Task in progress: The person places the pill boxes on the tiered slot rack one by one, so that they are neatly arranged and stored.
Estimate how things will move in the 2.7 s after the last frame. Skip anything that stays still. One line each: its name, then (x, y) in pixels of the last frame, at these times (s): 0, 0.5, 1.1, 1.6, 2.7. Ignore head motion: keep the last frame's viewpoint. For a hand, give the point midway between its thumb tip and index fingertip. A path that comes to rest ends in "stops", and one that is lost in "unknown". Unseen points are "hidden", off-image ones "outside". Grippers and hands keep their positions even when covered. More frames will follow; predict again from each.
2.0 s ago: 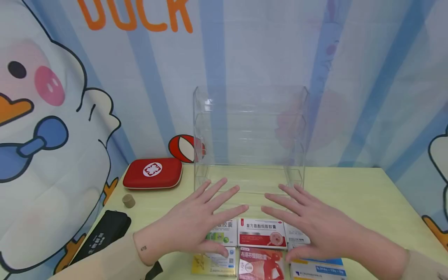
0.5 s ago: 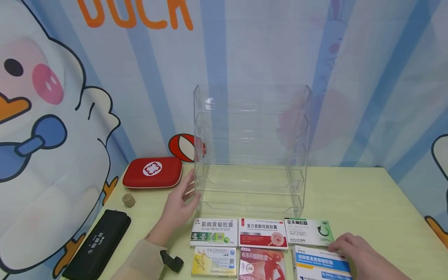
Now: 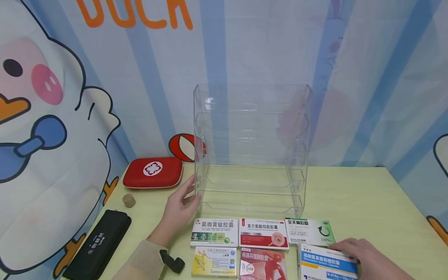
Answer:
blue and white pill box: (328, 264) (327, 259) (289, 196) (270, 142) (239, 80)
right hand: (319, 253) (324, 241) (294, 187) (279, 140) (247, 82)

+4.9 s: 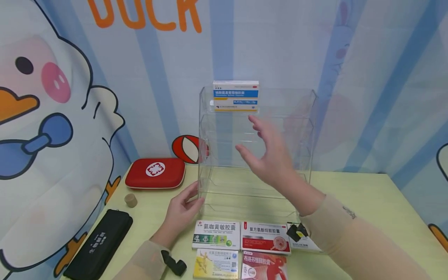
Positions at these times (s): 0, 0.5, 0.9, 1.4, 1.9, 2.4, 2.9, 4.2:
red pill box: (264, 267) (264, 267) (264, 267) (264, 267) (264, 267) (266, 270) (269, 272) (287, 215)
right hand: (241, 132) (249, 175) (256, 206) (262, 237) (266, 251) (271, 255) (274, 259) (295, 206)

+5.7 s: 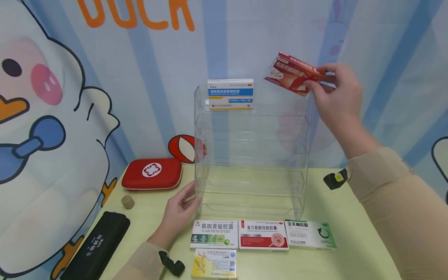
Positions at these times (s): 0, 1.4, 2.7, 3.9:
red pill box: (294, 75) (284, 97) stops
right hand: (305, 80) (290, 94) (291, 97) (247, 181)

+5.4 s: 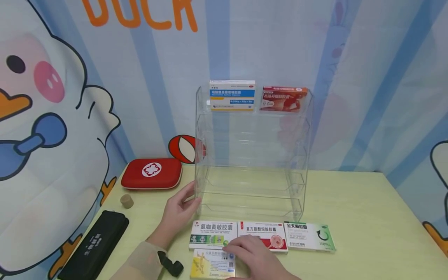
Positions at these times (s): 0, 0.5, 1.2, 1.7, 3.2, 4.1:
yellow and white pill box: (213, 264) (213, 264) (213, 265) (214, 263) (244, 175) (237, 123)
right hand: (222, 255) (222, 256) (220, 257) (223, 252) (253, 174) (247, 126)

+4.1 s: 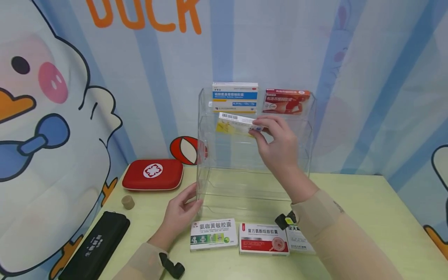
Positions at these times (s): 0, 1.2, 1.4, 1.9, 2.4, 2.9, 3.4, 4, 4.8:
yellow and white pill box: (239, 125) (236, 125) (233, 127) (227, 130) stops
right hand: (249, 128) (244, 126) (241, 128) (237, 130) (239, 129) (239, 140) (244, 153) (263, 187) (295, 207)

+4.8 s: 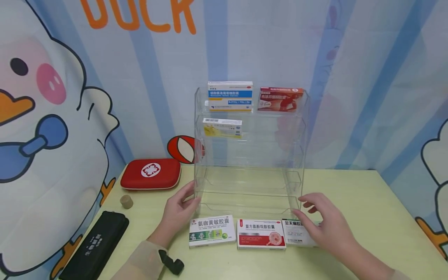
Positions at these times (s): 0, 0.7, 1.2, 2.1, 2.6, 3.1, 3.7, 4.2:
white and green pill box with ring logo: (302, 233) (302, 233) (308, 232) (311, 231) (312, 227) (308, 207) (291, 160) (281, 124)
right hand: (291, 202) (296, 211) (300, 217) (307, 223) (310, 215) (307, 200) (296, 162) (291, 129)

